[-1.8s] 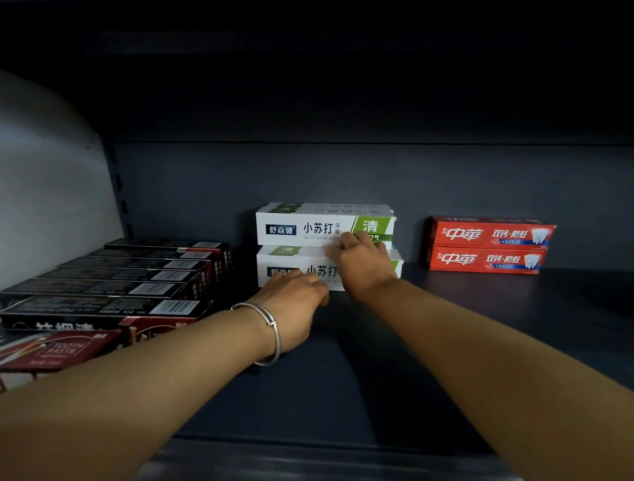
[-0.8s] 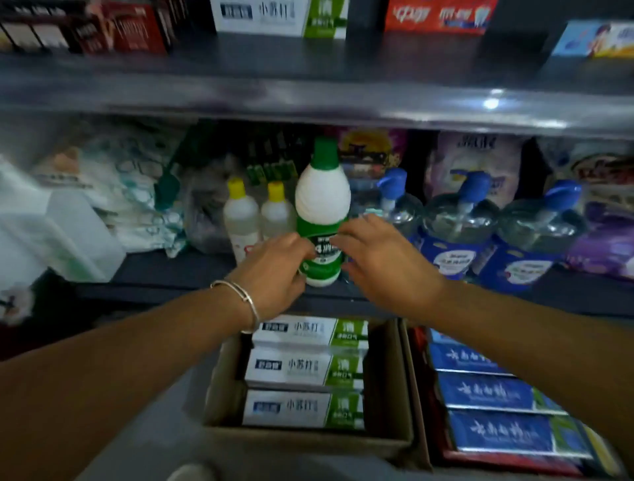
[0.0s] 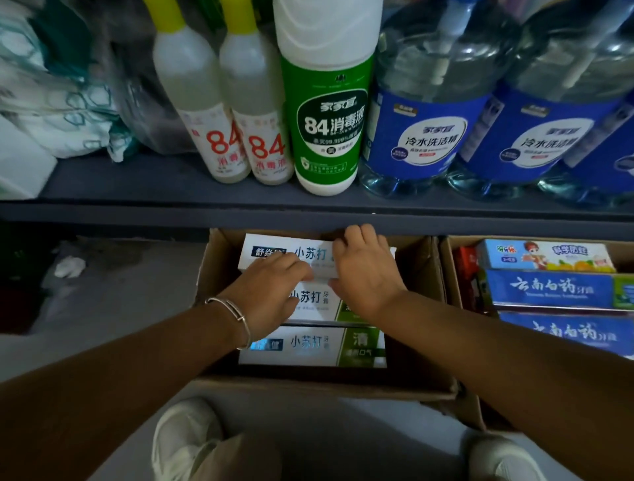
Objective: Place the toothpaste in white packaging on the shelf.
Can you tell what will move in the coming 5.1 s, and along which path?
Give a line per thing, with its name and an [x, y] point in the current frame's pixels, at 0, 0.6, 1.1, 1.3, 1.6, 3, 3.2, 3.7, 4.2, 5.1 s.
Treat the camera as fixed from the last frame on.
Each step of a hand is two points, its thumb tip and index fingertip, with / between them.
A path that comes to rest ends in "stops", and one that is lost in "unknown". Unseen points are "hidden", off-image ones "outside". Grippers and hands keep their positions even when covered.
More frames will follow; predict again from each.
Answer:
white and green toothpaste box: [317, 254] [328, 261] [335, 251] [333, 250] [334, 249] hidden hidden hidden outside outside
white and green toothpaste box: [313, 301] [312, 303] [312, 301] [312, 302] [313, 308] hidden hidden hidden outside outside
left hand: [302, 295]/[316, 271] [297, 353]/[308, 317] [263, 359]/[293, 315] [267, 367]/[295, 320] [287, 344]/[298, 298] unknown
right hand: [331, 264]/[336, 244] [339, 286]/[344, 244] [350, 276]/[350, 224] stops

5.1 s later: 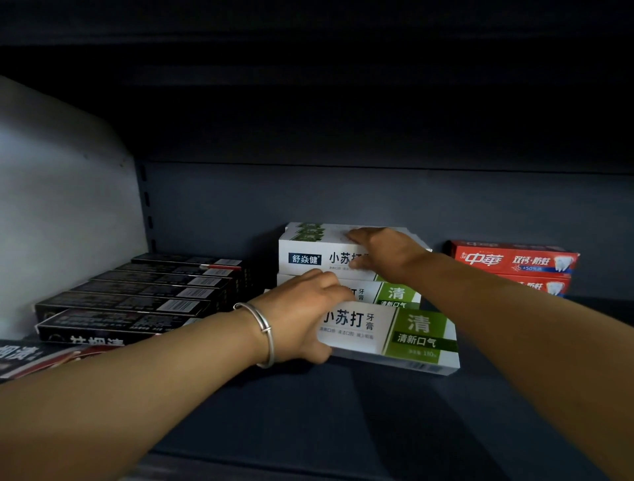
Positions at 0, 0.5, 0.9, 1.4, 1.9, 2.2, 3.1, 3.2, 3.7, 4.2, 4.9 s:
white and green toothpaste box: [362, 332] [363, 331] [358, 329] [352, 315] [350, 303] [350, 301] [337, 286] stops
left hand: [337, 346]/[361, 293] [340, 344]/[364, 291] [341, 345]/[364, 293] [335, 341]/[354, 293] [318, 328]/[351, 308] [318, 329]/[349, 311] outside outside outside outside outside
right hand: [347, 260]/[343, 226] [348, 261]/[341, 227] [349, 245]/[342, 230] [362, 309]/[350, 292] [362, 296]/[348, 278] [365, 296]/[350, 279] outside outside outside outside outside

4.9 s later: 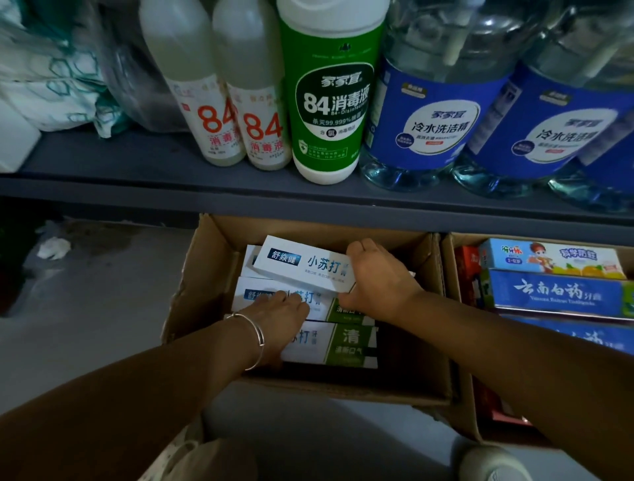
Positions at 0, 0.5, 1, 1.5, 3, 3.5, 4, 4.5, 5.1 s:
white and green toothpaste box: [332, 269] [340, 209] hidden hidden hidden hidden outside hidden hidden
white and green toothpaste box: [309, 342] [288, 332] hidden hidden hidden hidden hidden hidden hidden
left hand: [283, 349]/[306, 307] [268, 318]/[306, 253] unknown
right hand: [334, 293]/[342, 249] [334, 262]/[353, 195] unknown

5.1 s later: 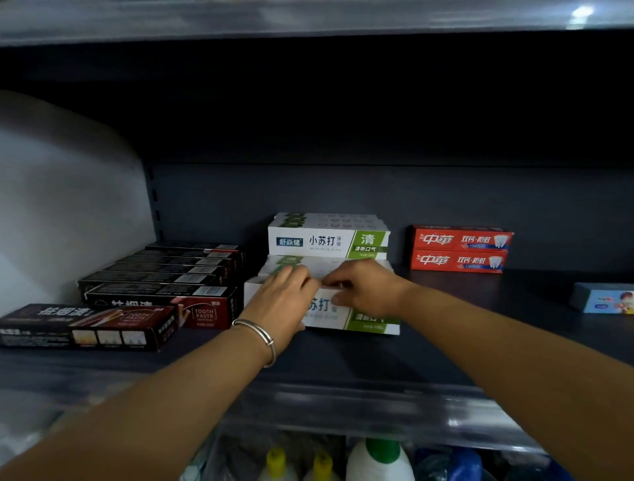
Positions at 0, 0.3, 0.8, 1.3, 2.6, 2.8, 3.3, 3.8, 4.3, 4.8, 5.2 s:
white and green toothpaste box: [323, 306] [317, 301] [315, 301] [313, 291] stops
white and green toothpaste box: hidden hidden hidden outside outside outside outside outside outside [397, 328] [368, 314]
white and green toothpaste box: hidden hidden hidden outside outside outside outside outside outside [349, 410] [325, 354]
left hand: [308, 315]/[324, 274] [280, 327]/[306, 294] [291, 304]/[315, 278] outside outside outside outside outside outside [312, 408]/[340, 342] [299, 366]/[327, 308]
right hand: [333, 298]/[320, 281] [324, 298]/[310, 279] [334, 297]/[316, 270] outside outside outside outside outside [531, 474]/[513, 379] [428, 329]/[410, 275] [398, 311]/[377, 277]

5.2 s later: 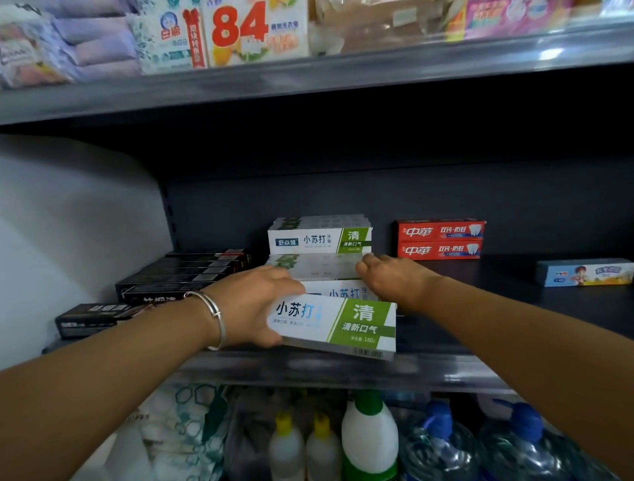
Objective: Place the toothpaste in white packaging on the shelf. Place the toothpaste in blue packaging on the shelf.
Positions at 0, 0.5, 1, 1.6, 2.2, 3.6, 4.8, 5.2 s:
white and green toothpaste box: [309, 322] [291, 312] [284, 318] [275, 317] [275, 317] hidden hidden hidden
left hand: [291, 333]/[311, 290] [280, 323]/[300, 283] [275, 329]/[293, 298] [361, 339]/[376, 306] outside outside outside outside
right hand: [373, 291]/[356, 266] [357, 295]/[347, 276] [370, 288]/[350, 276] [415, 320]/[400, 300] outside outside outside outside

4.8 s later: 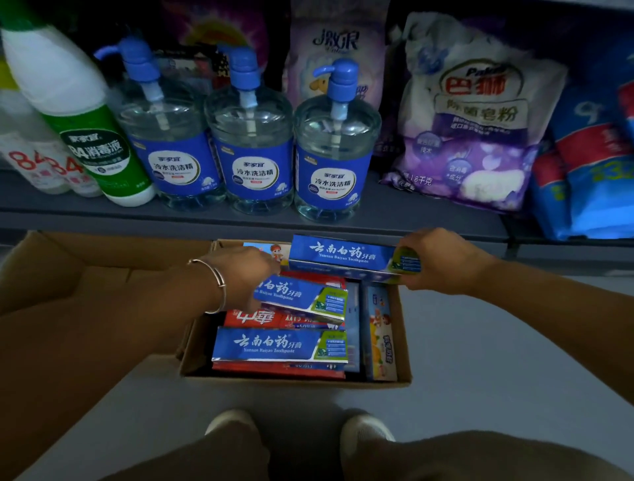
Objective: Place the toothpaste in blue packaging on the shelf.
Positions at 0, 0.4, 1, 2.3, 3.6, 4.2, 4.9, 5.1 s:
blue Yunnan Baiyao toothpaste box: [355, 258] [430, 154] outside outside outside outside hidden hidden
blue Yunnan Baiyao toothpaste box: [282, 294] [342, 223] outside outside outside outside hidden hidden
left hand: [268, 300]/[286, 267] [310, 235]/[329, 199] outside outside outside [520, 4]/outside [299, 296]/[303, 270] [303, 303]/[307, 275]
right hand: [395, 279]/[396, 258] [481, 197]/[489, 174] outside outside outside [596, 18]/[572, 4] [322, 278]/[316, 247] [305, 269]/[304, 236]

